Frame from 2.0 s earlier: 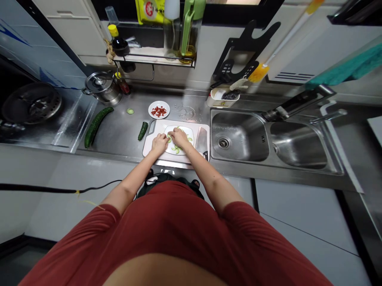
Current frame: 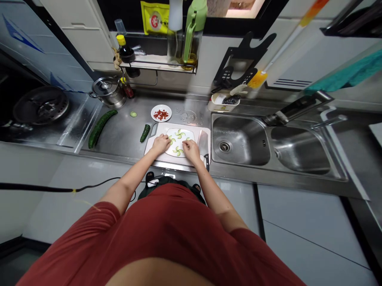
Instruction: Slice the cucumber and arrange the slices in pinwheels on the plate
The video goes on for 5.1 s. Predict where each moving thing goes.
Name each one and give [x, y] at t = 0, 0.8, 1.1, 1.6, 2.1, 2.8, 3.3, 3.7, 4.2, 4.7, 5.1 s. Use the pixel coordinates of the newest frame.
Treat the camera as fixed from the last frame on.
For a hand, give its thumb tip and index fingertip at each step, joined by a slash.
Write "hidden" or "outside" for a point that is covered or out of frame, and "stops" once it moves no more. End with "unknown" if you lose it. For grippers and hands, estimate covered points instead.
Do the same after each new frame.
small red chili piece: hidden hidden hidden hidden hidden [164, 114] [175, 119] [178, 121] [178, 122] [180, 124] [182, 130]
left hand: [171, 143]/[171, 143] [158, 123]/[159, 122] [154, 117]/[156, 115] [156, 115]/[156, 115] [156, 116]/[156, 115] [167, 114]/[165, 113] [177, 120]/[176, 116] [179, 121]/[178, 117] [178, 120]/[178, 117] [180, 123]/[178, 125] [177, 130]/[176, 130]
right hand: [184, 144]/[181, 143] [190, 147]/[187, 145] [191, 148]/[188, 147] [193, 149]/[190, 148] [191, 148]/[189, 147] [187, 136]/[185, 136] [180, 120]/[179, 120] [179, 122]/[178, 122] [180, 122]/[179, 123] [182, 123]/[181, 125] [184, 131]/[183, 132]

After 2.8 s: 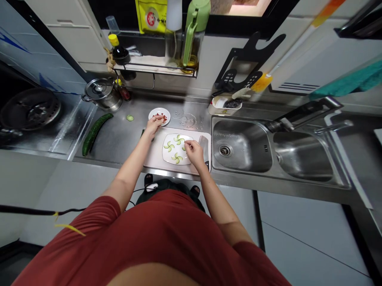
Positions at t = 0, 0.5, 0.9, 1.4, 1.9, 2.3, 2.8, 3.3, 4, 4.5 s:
small red chili piece: [162, 119] [174, 127] [176, 129] [177, 129] [179, 131] [181, 137] [179, 139] stops
left hand: [165, 119]/[163, 118] [175, 127]/[175, 123] [177, 129]/[176, 125] [176, 128]/[176, 124] [179, 131]/[177, 132] [175, 136]/[175, 136] [178, 139]/[177, 138] stops
right hand: [186, 144]/[184, 144] [179, 128]/[178, 128] [178, 130]/[177, 130] [179, 130]/[178, 131] [181, 131]/[180, 133] [183, 137]/[182, 138] [181, 139]/[180, 140] stops

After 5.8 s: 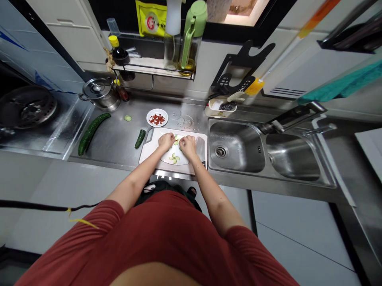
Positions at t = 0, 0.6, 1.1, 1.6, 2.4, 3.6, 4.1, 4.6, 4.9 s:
small red chili piece: hidden hidden hidden hidden [161, 120] [183, 138] [186, 140] [186, 142] [187, 145]
left hand: [174, 139]/[174, 139] [164, 133]/[163, 133] [159, 122]/[160, 122] [161, 121]/[160, 121] [163, 120]/[162, 120] [185, 140]/[183, 136] [186, 142]/[186, 136] [184, 144]/[184, 138] [179, 146]/[179, 142]
right hand: [181, 142]/[180, 142] [186, 155]/[185, 157] [191, 157]/[189, 159] [193, 158]/[191, 159] [193, 157]/[191, 159] [190, 141]/[189, 141] [187, 141]/[186, 140] [188, 143]/[187, 144] [189, 146]/[188, 146]

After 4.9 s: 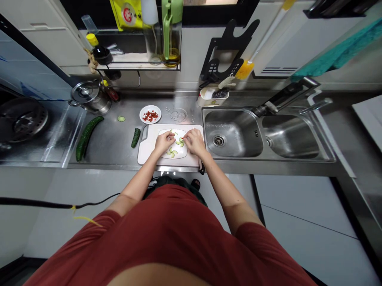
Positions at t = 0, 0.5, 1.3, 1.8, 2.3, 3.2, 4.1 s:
left hand: [175, 140]/[175, 136] [175, 144]/[179, 143] [176, 146]/[181, 143] [177, 146]/[182, 143] [176, 145]/[180, 142] [177, 146]/[181, 143] [171, 139]/[174, 136]

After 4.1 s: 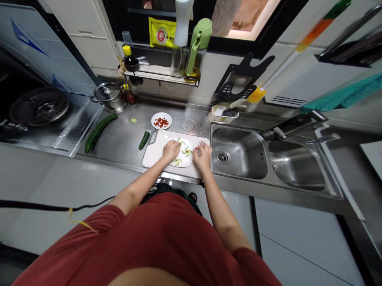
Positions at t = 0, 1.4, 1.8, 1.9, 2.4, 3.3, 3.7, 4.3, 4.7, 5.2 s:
small red chili piece: hidden hidden hidden hidden hidden [164, 123] [181, 143] stops
left hand: [179, 147]/[181, 145] [160, 125]/[161, 125] [158, 125]/[159, 124] [159, 125]/[160, 124] [160, 126]/[161, 125] [167, 125]/[166, 123] [182, 143]/[180, 142] [181, 147]/[180, 143] stops
right hand: [195, 150]/[194, 150] [197, 160]/[196, 160] [197, 160]/[196, 160] [197, 160]/[196, 161] [197, 161]/[196, 162] [193, 158]/[191, 159] [190, 154]/[189, 155] [185, 148]/[185, 148] stops

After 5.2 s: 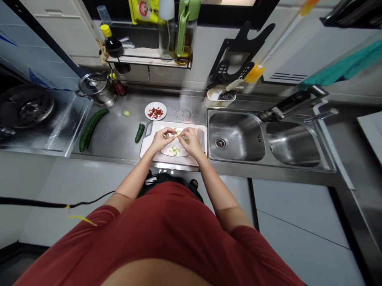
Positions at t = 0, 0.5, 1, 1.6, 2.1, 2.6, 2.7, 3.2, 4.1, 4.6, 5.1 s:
small red chili piece: [177, 135] [176, 149] [174, 149] [174, 150] [175, 150] [175, 150] [175, 150] [175, 150] [175, 150] [175, 150] hidden
small red chili piece: hidden hidden hidden hidden hidden hidden hidden hidden [158, 117] [173, 132] [173, 140]
left hand: [175, 138]/[175, 132] [170, 145]/[171, 143] [173, 149]/[173, 148] [174, 149]/[173, 148] [169, 141]/[169, 140] [152, 120]/[153, 118] [150, 118]/[152, 117] [154, 118]/[151, 117] [160, 115]/[158, 116] [174, 133]/[174, 130] [173, 142]/[174, 137]
right hand: [179, 137]/[179, 138] [177, 148]/[177, 149] [176, 150]/[176, 151] [176, 149]/[176, 151] [180, 149]/[178, 149] [186, 150]/[184, 149] [187, 150]/[185, 149] [188, 150]/[186, 149] [185, 148]/[184, 148] [181, 140]/[178, 139] [175, 142]/[173, 141]

